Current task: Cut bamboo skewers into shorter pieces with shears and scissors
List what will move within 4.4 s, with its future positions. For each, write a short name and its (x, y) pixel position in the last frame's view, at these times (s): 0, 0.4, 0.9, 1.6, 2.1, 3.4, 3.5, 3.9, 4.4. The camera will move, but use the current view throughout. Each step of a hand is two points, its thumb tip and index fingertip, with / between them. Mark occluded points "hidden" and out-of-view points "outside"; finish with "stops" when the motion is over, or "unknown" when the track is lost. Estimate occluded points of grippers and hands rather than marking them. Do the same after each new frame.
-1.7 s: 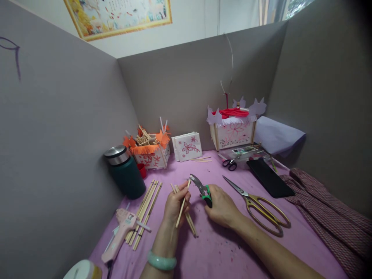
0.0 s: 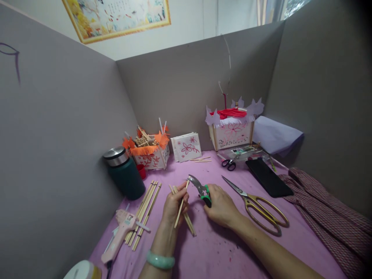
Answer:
green-handled shears: (203, 191) (204, 191) (203, 191) (205, 190) (204, 191) (205, 191) (206, 190) (208, 187) (208, 186)
bunch of bamboo skewers: (185, 214) (186, 215) (187, 215) (185, 214) (185, 214) (185, 214) (185, 215) (181, 216) (166, 208)
short bamboo skewer: (182, 204) (183, 203) (181, 204) (183, 204) (183, 204) (181, 202) (180, 201) (177, 200) (158, 186)
left hand: (188, 189)/(188, 182) (188, 189)/(189, 183) (187, 189)/(189, 182) (189, 188)/(188, 182) (189, 188)/(188, 182) (185, 188)/(187, 183) (184, 188)/(186, 183) (180, 188)/(180, 190) (169, 179)/(169, 181)
right hand: (207, 204)/(205, 195) (207, 200)/(208, 196) (206, 202)/(207, 195) (209, 201)/(207, 193) (208, 203)/(208, 196) (207, 200)/(209, 195) (207, 199)/(210, 195) (208, 195)/(211, 192) (209, 195)/(211, 190)

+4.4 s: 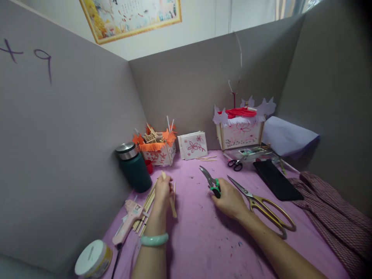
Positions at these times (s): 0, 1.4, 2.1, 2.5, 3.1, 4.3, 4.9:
bunch of bamboo skewers: (171, 201) (191, 203) (191, 203) (191, 204) (194, 210) (194, 208) (192, 206)
short bamboo skewer: (164, 180) (175, 186) stops
short bamboo skewer: hidden hidden hidden hidden (212, 202) (204, 211) (196, 205)
left hand: (175, 175)/(174, 177) (192, 181)/(193, 182) (193, 181)/(195, 180) (194, 183)/(194, 183) (197, 184)/(199, 185) (200, 185)/(196, 186) (198, 181)/(196, 183)
right hand: (213, 193)/(216, 188) (212, 194)/(215, 190) (213, 196)/(214, 190) (211, 197)/(212, 193) (207, 197)/(213, 194) (213, 199)/(214, 192) (212, 200)/(213, 193)

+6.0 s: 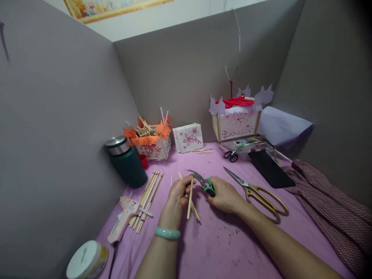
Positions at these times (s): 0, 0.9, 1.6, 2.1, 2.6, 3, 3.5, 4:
left hand: (194, 178)/(195, 182) (195, 175)/(193, 179) (197, 174)/(195, 175) (194, 173)/(193, 178) (196, 174)/(195, 177) (195, 173)/(194, 173) stops

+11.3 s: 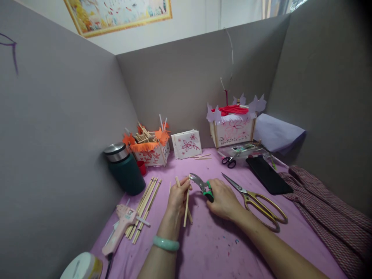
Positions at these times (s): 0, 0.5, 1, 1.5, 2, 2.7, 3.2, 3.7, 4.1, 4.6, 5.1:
green-handled shears: (205, 188) (205, 190) (204, 190) (205, 187) (204, 189) (205, 190) (210, 185) (226, 178) (225, 178) (219, 179) (208, 185)
bunch of bamboo skewers: (185, 201) (186, 201) (185, 202) (184, 201) (185, 202) (185, 201) (183, 201) (185, 200) (190, 214) (189, 208) (187, 208)
short bamboo skewer: (187, 204) (186, 206) (186, 205) (186, 204) (186, 206) (187, 206) (193, 193) (197, 178) (200, 198) (190, 194) (187, 195)
left hand: (192, 180)/(192, 180) (194, 182)/(193, 188) (193, 181)/(192, 180) (192, 181)/(192, 179) (193, 182)/(192, 179) (193, 182)/(192, 180) (185, 176)/(185, 178) (188, 178)/(188, 175) (202, 188)/(210, 192) (196, 182)/(199, 179) (192, 181)/(194, 176)
right hand: (209, 199)/(208, 190) (210, 203)/(209, 193) (210, 201)/(210, 195) (209, 199)/(209, 191) (211, 200)/(209, 193) (211, 201)/(210, 193) (204, 194)/(206, 192) (216, 180)/(218, 176) (222, 190)/(219, 184) (216, 189)/(216, 182) (210, 196)/(211, 190)

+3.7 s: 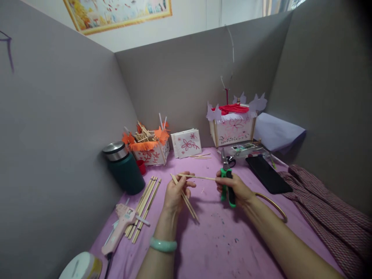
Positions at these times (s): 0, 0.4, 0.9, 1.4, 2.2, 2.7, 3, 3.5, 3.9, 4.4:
green-handled shears: (226, 177) (226, 178) (219, 178) (208, 185) stops
bunch of bamboo skewers: (185, 199) (190, 213) (189, 207) stops
short bamboo skewer: (198, 177) (201, 198) (190, 193) (187, 194) (187, 197) (188, 198) (189, 198) (186, 195) stops
left hand: (188, 177)/(188, 174) (202, 187)/(211, 192) (197, 181)/(199, 178) (193, 180)/(194, 176) (193, 180)/(196, 177) (195, 182)/(196, 178) (196, 181)/(195, 178) (192, 180)/(193, 176) stops
right hand: (216, 179)/(219, 176) (223, 189)/(220, 183) (216, 188)/(216, 181) (210, 196)/(211, 190) (210, 199)/(210, 191) (211, 200)/(211, 191) (215, 198)/(212, 190) (211, 195)/(210, 189) stops

